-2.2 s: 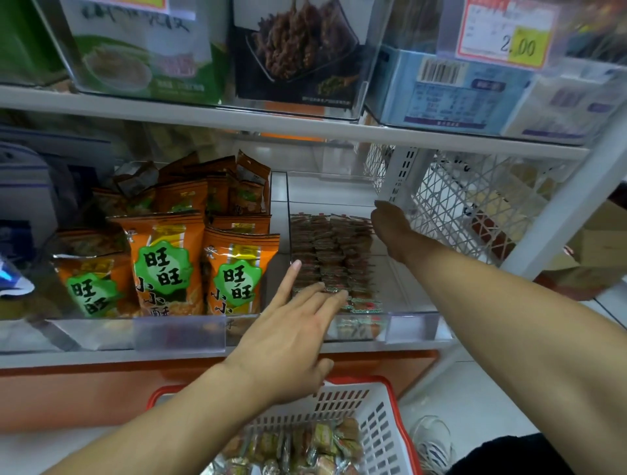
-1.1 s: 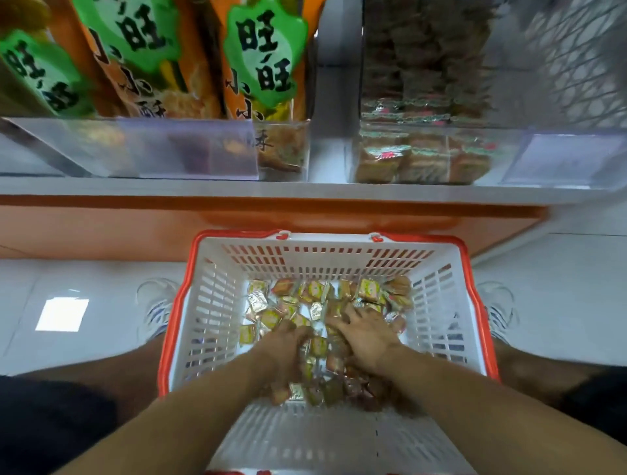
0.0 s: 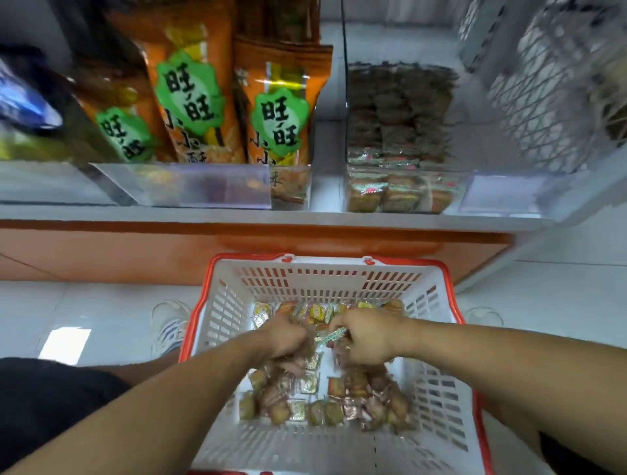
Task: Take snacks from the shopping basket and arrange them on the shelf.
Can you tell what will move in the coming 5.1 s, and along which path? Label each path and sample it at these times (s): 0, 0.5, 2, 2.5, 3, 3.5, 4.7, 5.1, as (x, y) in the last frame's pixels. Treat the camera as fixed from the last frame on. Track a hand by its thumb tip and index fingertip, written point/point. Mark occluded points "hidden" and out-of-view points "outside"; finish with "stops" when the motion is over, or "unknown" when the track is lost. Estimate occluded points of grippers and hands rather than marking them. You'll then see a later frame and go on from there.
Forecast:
bunch of small wrapped snacks: (325, 339) (347, 193) (394, 158) (386, 139) (392, 139) (409, 152) (405, 141) (474, 91)
pair of small wrapped snacks: hidden (320, 221) (317, 145) (302, 126) (292, 126) (272, 125) (330, 154) (368, 134)
left hand: (305, 347)/(303, 345) (319, 132)/(379, 200) (395, 195)/(362, 120) (373, 131)/(349, 87) (364, 142)/(337, 83) (344, 152)/(312, 82) (376, 140)/(379, 128) (411, 135)/(395, 117)
right hand: (343, 352)/(326, 332) (352, 208)/(333, 135) (426, 140)/(418, 106) (426, 134)/(379, 134) (419, 144)/(384, 141) (411, 158)/(369, 151) (415, 137)/(368, 145) (463, 108)/(474, 82)

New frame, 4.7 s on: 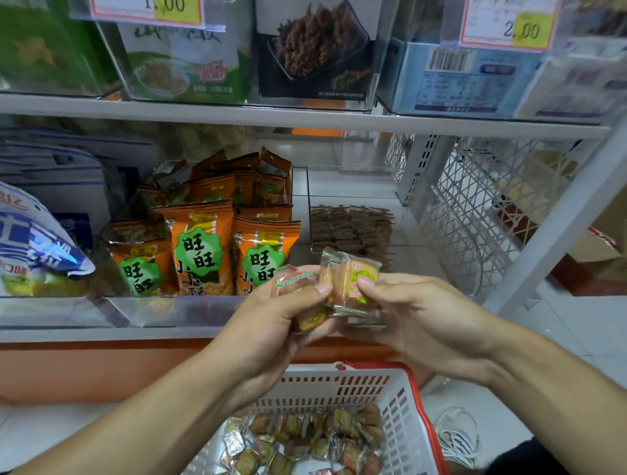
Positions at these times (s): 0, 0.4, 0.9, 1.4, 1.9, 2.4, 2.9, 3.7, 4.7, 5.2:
bunch of small wrapped snacks: (350, 286) (402, 232) (395, 242) (393, 240) hidden hidden hidden hidden hidden hidden
pair of small wrapped snacks: (299, 294) (326, 274) (327, 276) (325, 280) (314, 277) (327, 287) (338, 293) (405, 248) hidden hidden
left hand: (330, 289)/(333, 272) (356, 276)/(344, 262) (355, 283)/(344, 268) (326, 239)/(347, 257) (296, 241)/(346, 256) (303, 275)/(303, 253) (316, 281)/(301, 236) (370, 347)/(373, 278) (362, 362)/(376, 315) outside/(282, 418)
right hand: (355, 288)/(325, 286) (396, 244)/(401, 226) (383, 238)/(390, 233) (380, 238)/(397, 218) (319, 295)/(311, 255) (349, 291)/(326, 266) (333, 308)/(324, 282) (395, 249)/(411, 230) (401, 242)/(401, 244) (332, 399)/(317, 395)

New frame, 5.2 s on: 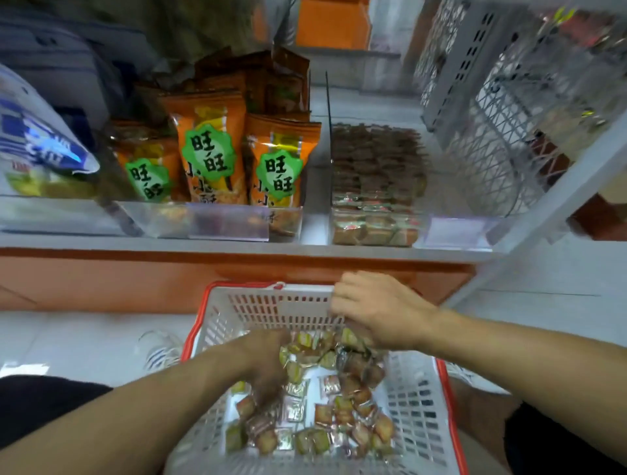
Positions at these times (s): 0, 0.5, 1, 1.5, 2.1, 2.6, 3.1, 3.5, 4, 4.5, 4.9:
handful of small wrapped snacks: hidden hidden hidden (308, 334) (320, 293) (317, 302) (338, 278) (333, 243) (335, 245) (321, 250) (322, 247)
left hand: (283, 373)/(296, 329) (270, 407)/(269, 369) (282, 391)/(277, 384) (320, 312)/(344, 351) (325, 230)/(366, 284) (338, 292)/(348, 295) (351, 276)/(375, 270) (349, 261)/(360, 242) (362, 271)/(347, 241) (354, 262)/(348, 251) (332, 229)/(347, 238)
right hand: (346, 310)/(331, 306) (363, 376)/(339, 335) (343, 374)/(329, 349) (301, 354)/(286, 315) (303, 331)/(285, 265) (320, 308)/(332, 280) (332, 246)/(353, 223) (354, 216)/(365, 202) (351, 240)/(364, 228) (355, 248)/(347, 232) (358, 246)/(338, 228)

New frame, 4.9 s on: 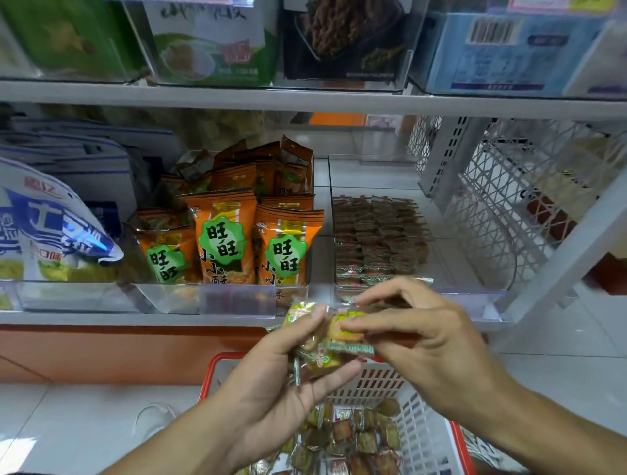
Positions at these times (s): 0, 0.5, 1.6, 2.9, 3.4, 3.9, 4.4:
handful of small wrapped snacks: (325, 337) (318, 338) (313, 318) (317, 333) (342, 369) (335, 370) (346, 372)
left hand: (334, 321)/(349, 326) (346, 341)/(345, 339) (316, 320)/(319, 313) (336, 341)/(342, 331) (356, 422)/(367, 369) (345, 326)/(361, 356) (323, 425)/(364, 373)
right hand: (360, 333)/(340, 320) (395, 348)/(370, 313) (350, 328)/(366, 291) (346, 343)/(325, 329) (367, 380)/(332, 348) (373, 390)/(338, 324) (385, 403)/(355, 346)

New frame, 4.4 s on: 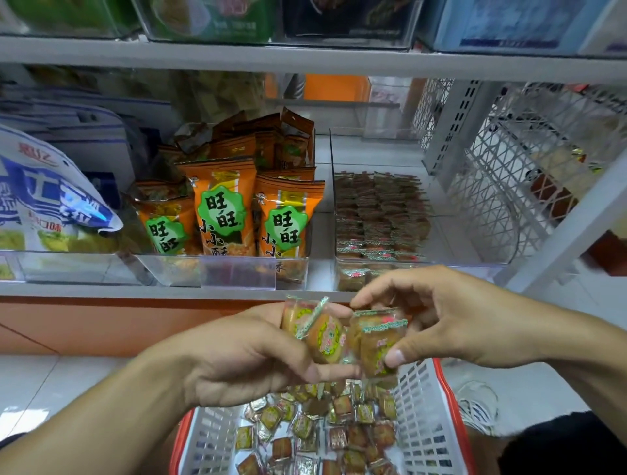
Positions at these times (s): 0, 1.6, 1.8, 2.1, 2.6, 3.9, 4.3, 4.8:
handful of small wrapped snacks: (345, 337) (351, 264) (418, 204) (442, 227) (430, 233) hidden hidden hidden
left hand: (321, 385)/(363, 338) (395, 301)/(347, 229) (408, 299)/(378, 219) (403, 317)/(399, 250) (403, 336)/(399, 263) outside/(276, 469) outside outside/(330, 468)
right hand: (383, 366)/(354, 312) (281, 432)/(284, 396) (408, 233)/(403, 207) (429, 241)/(436, 221) (430, 244)/(423, 218) outside/(384, 465) outside/(345, 437) outside/(343, 465)

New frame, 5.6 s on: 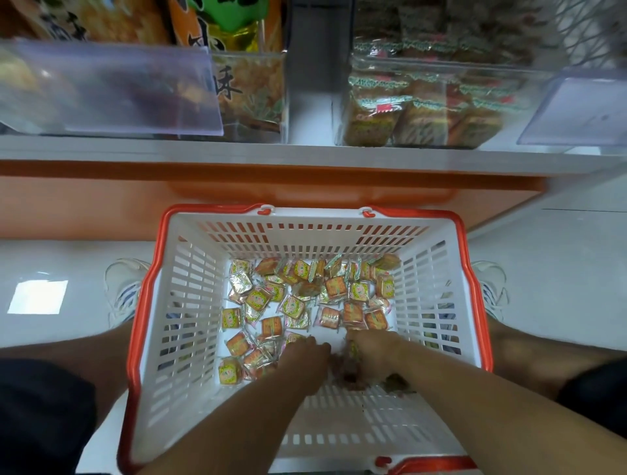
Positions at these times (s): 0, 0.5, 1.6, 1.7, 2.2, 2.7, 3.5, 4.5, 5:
handful of yellow-label wrapped snacks: (345, 364) (329, 301) (411, 122) (412, 107) (391, 50) outside outside (360, 73) (391, 68)
left hand: (316, 362)/(321, 350) (313, 341)/(318, 319) (471, 141)/(444, 105) (472, 115)/(449, 91) (445, 48)/(413, 37) outside/(439, 35) outside (334, 106)/(366, 95) (382, 27)/(453, 59)
right hand: (358, 378)/(353, 358) (356, 331)/(335, 288) outside/(339, 98) outside/(335, 56) (423, 23)/outside outside unknown

